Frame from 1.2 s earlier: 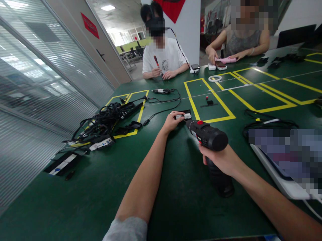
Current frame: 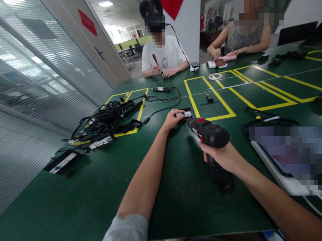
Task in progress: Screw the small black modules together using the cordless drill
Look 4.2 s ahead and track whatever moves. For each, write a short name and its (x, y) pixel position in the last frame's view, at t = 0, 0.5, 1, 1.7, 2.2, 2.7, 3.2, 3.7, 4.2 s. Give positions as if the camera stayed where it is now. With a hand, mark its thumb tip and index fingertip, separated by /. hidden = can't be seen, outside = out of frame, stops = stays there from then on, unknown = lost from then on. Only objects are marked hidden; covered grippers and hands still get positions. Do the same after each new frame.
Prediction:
black cordless drill: (212, 144) (212, 144) (213, 144) (190, 169) (194, 176) stops
right hand: (200, 148)/(205, 154) (200, 147)/(201, 149) (201, 149)/(206, 153) (200, 176)/(192, 145) (191, 195)/(188, 160) unknown

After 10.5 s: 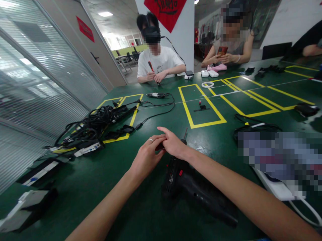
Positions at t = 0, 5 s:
small black module with white label: (28, 210) (89, 180)
left hand: (165, 148)/(169, 138) (95, 177)/(94, 170)
right hand: (161, 145)/(157, 128) (153, 153)/(155, 154)

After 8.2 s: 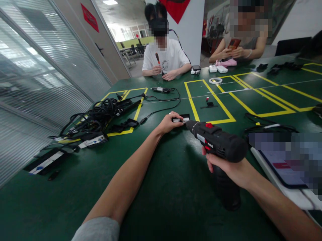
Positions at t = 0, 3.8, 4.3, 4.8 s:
left hand: (183, 124)/(183, 119) (150, 86)/(149, 88) (181, 117)/(182, 112) (182, 123)/(182, 114)
right hand: (205, 157)/(205, 154) (202, 161)/(199, 148) (203, 159)/(200, 143) (203, 160)/(198, 146)

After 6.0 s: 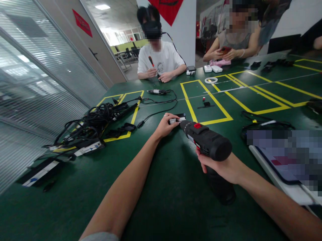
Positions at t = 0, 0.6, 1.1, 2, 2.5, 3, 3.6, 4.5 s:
black cordless drill: (211, 149) (205, 144) (208, 147) (209, 146) (210, 146) (209, 146) stops
right hand: (198, 160)/(198, 156) (193, 155)/(192, 149) (195, 156)/(193, 149) (195, 156)/(194, 149) (197, 155)/(197, 156) (197, 156)/(197, 154) (197, 156)/(198, 154) (195, 155)/(196, 152)

